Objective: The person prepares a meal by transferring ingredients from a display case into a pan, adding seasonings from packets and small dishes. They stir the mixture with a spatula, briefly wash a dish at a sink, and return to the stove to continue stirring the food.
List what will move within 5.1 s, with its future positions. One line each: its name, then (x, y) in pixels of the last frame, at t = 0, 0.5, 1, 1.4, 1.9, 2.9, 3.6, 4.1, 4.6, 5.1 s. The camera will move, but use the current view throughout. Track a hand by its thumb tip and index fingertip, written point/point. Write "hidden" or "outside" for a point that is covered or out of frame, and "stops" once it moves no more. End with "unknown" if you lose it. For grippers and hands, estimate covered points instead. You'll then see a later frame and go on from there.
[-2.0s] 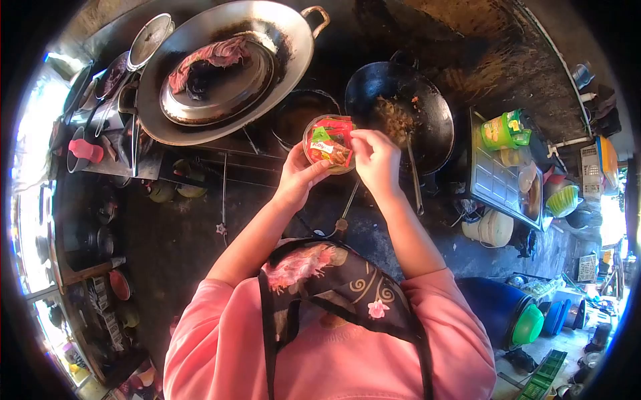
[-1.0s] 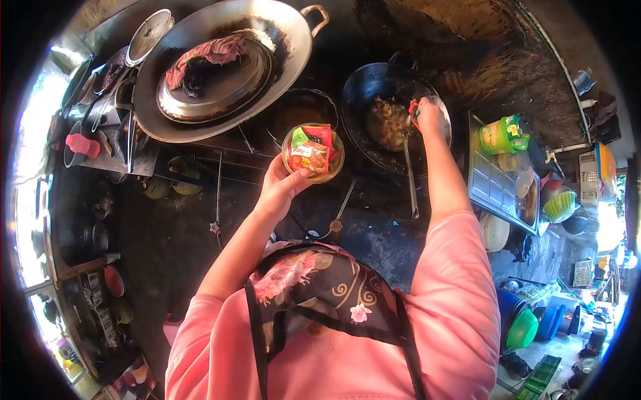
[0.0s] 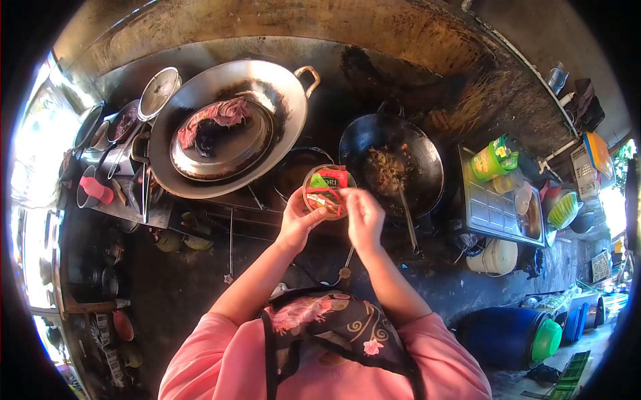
round plastic tub of seasoning packets: (329, 191) (332, 196) (335, 193) (311, 211) (292, 227) (102, 330) (47, 258) (41, 233) (37, 201) (26, 179)
small red seasoning sachet: (329, 199) (329, 196) (330, 194) (307, 213) (291, 231) hidden hidden hidden hidden hidden
red Saori sauce packet: (330, 179) (344, 181) (405, 158) (407, 155) (413, 145) (103, 326) (45, 257) (40, 231) (37, 199) hidden
left hand: (324, 210)/(314, 186) (328, 210)/(328, 188) (326, 212)/(326, 186) (304, 233)/(299, 206) (295, 249)/(290, 221) (107, 339)/(108, 330) (42, 277)/(43, 277) (27, 203)/(29, 208) (28, 165)/(31, 159) (29, 171)/(31, 160)
right hand: (350, 195)/(348, 190) (363, 175)/(366, 173) (401, 159)/(401, 151) (408, 156)/(412, 155) (413, 140)/(413, 138) (110, 334)/(101, 326) (51, 259)/(50, 257) (44, 236)/(43, 234) (39, 205)/(39, 202) (28, 179)/(28, 177)

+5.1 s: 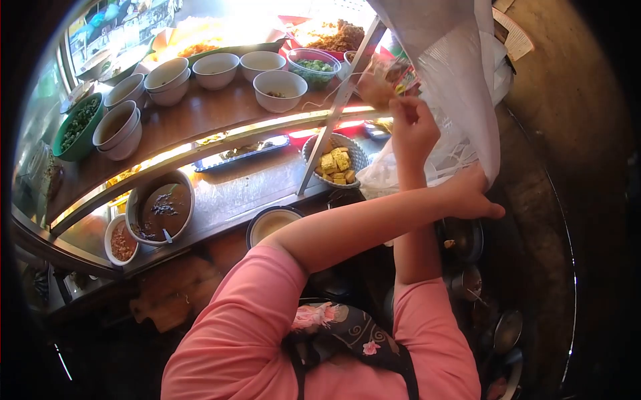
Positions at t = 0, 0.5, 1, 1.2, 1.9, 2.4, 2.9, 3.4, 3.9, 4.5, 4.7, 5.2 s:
white sheer curtain: (451, 100) (438, 86) (437, 83) (416, 77) (390, 139) stops
white bowl of red chili sauce: (122, 241) (122, 241) (122, 241) (122, 241) (122, 242) (128, 239) (137, 261) (184, 299) (325, 303) (380, 334) (404, 346) (471, 338)
silver metal spoon: (167, 236) (167, 236) (167, 236) (167, 236) (163, 238) (153, 222) (177, 258) (207, 296) (343, 309) (386, 345) (410, 356) (473, 346)
left hand: (499, 214)/(494, 168) (480, 167)/(469, 149) (472, 145)/(465, 127) (414, 146)/(407, 141) (117, 268)/(126, 264) (120, 255)/(128, 250) (124, 277)/(133, 271) (168, 317)/(177, 309) (330, 319)/(330, 316) (382, 323)/(379, 327) (407, 335)/(404, 338) (471, 329)/(467, 333)
right hand: (395, 104)/(402, 103) (399, 120)/(403, 117) (400, 132)/(405, 128) (400, 157)/(403, 149) (170, 253)/(164, 242) (152, 231)/(150, 225) (186, 228)/(184, 224) (228, 308)/(224, 302) (367, 331)/(365, 328) (394, 355)/(391, 353) (416, 366)/(414, 364) (477, 355)/(476, 354)

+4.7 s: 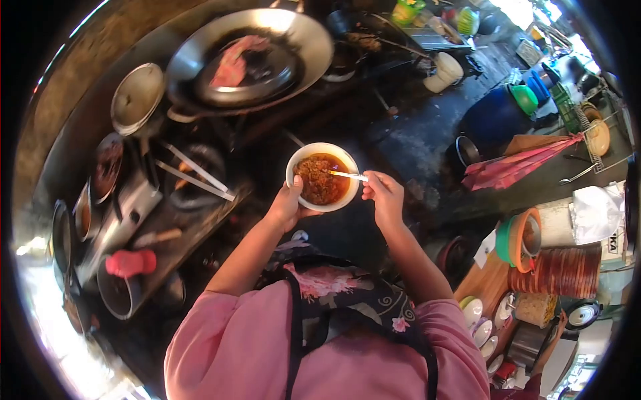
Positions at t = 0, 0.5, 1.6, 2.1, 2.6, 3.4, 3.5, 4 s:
white bowl of red chili sauce: (322, 177) (371, 38) outside outside outside (270, 179) (256, 262) outside
silver metal spoon: (347, 175) (387, 45) outside outside (341, 2) (274, 129) (256, 200) outside
left hand: (300, 174)/(308, 174) (349, 39)/(355, 47) outside outside outside (257, 214)/(247, 193) (253, 291)/(240, 269) outside
right hand: (370, 175)/(366, 174) (408, 47)/(404, 47) outside outside outside (293, 90)/(287, 97) (265, 174)/(260, 177) outside/(191, 397)

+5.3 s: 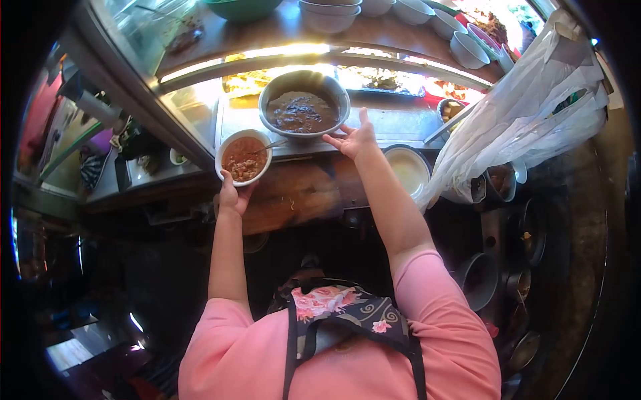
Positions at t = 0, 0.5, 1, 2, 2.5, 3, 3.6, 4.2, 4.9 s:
white bowl of red chili sauce: (243, 158) (238, 124) (236, 124) (236, 124) (236, 124) hidden hidden hidden hidden
silver metal spoon: (268, 146) (257, 124) (251, 129) hidden hidden hidden hidden hidden hidden
round metal basin with seasoning tubs: hidden hidden hidden (456, 377) outside outside outside outside outside
left hand: (223, 169)/(236, 166) (221, 137)/(235, 140) (210, 153)/(218, 151) outside/(434, 387) outside outside outside outside outside
right hand: (363, 107)/(334, 123) (406, 107)/(393, 101) unknown

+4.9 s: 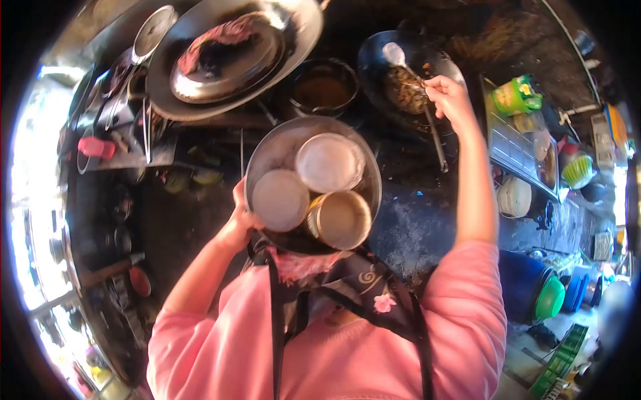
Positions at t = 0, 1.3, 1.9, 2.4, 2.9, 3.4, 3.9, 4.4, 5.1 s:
round metal basin with seasoning tubs: (314, 186) (324, 169) (322, 161) (318, 162) (275, 169) (272, 187) (254, 228) (199, 265) (213, 307)
yellow seasoning can: (340, 219) (347, 206) (343, 195) (397, 162) (456, 90) (462, 83) (450, 83) (295, 146) (233, 318)
long gold spoon: (410, 69) (438, 80) (379, 135) (364, 145) (330, 130) (304, 133) (265, 167) (192, 213) (175, 268)
left hand: (260, 221)/(253, 180) (267, 192)/(271, 152) (262, 190)/(269, 156) (258, 188)/(266, 150) (223, 209)/(222, 169) (238, 242)/(229, 213) (238, 288)/(225, 262) (197, 322)/(183, 302) (248, 347)/(224, 335)
right hand: (425, 93)/(422, 90) (460, 94)/(457, 91) (337, 233)/(365, 171) (369, 192)/(433, 132) (444, 106)/(460, 75) (446, 81)/(476, 69) (436, 89)/(460, 69) (298, 178)/(314, 89) (261, 319)/(213, 304)

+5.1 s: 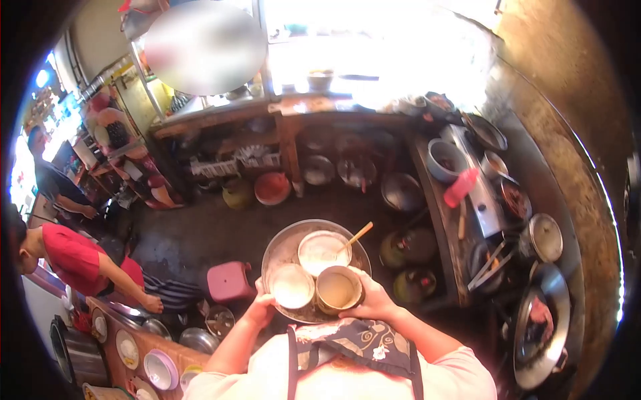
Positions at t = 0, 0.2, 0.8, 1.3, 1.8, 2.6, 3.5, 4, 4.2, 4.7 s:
round metal basin with seasoning tubs: (316, 271) (317, 277) (349, 69) outside hidden hidden hidden hidden hidden hidden
yellow seasoning can: (339, 289) (338, 290) (390, 59) hidden hidden hidden hidden hidden hidden hidden
long gold spoon: (354, 239) (353, 241) (431, 11) hidden hidden hidden hidden hidden hidden hidden
dark sauce bottle with orange cap: hidden hidden hidden hidden hidden (509, 168) (488, 177) (609, 236) hidden hidden
left hand: (275, 301)/(278, 278) (275, 306)/(282, 287) (247, 66)/(283, 65) (270, 56)/(286, 42) unknown
right hand: (342, 313)/(350, 272) (355, 303)/(364, 298) (448, 68)/(449, 88) outside unknown

